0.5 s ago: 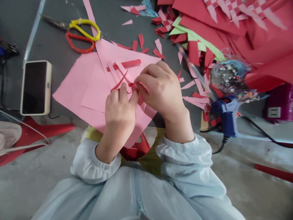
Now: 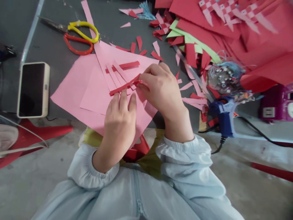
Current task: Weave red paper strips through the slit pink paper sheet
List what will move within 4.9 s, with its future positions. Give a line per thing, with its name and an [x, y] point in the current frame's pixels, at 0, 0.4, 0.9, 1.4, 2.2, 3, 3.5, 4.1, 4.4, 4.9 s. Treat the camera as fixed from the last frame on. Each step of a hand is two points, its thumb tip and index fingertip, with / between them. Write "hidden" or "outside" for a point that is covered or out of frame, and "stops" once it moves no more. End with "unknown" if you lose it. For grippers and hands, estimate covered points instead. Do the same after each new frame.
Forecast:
left hand: [128, 113]/[134, 95] [134, 117]/[137, 101] [134, 116]/[138, 102] [128, 112]/[131, 105] [116, 111]/[124, 103] [116, 109]/[121, 92] [116, 106]/[119, 92] [116, 106]/[118, 92] [118, 102]/[120, 89] [121, 100]/[124, 91]
right hand: [142, 82]/[139, 86] [141, 80]/[139, 87] [144, 76]/[141, 86] [143, 78]/[141, 88] [139, 82]/[133, 90] [140, 84]/[137, 90] [125, 93]/[128, 95] [130, 87]/[129, 94] [134, 81]/[131, 87] [130, 80]/[127, 85]

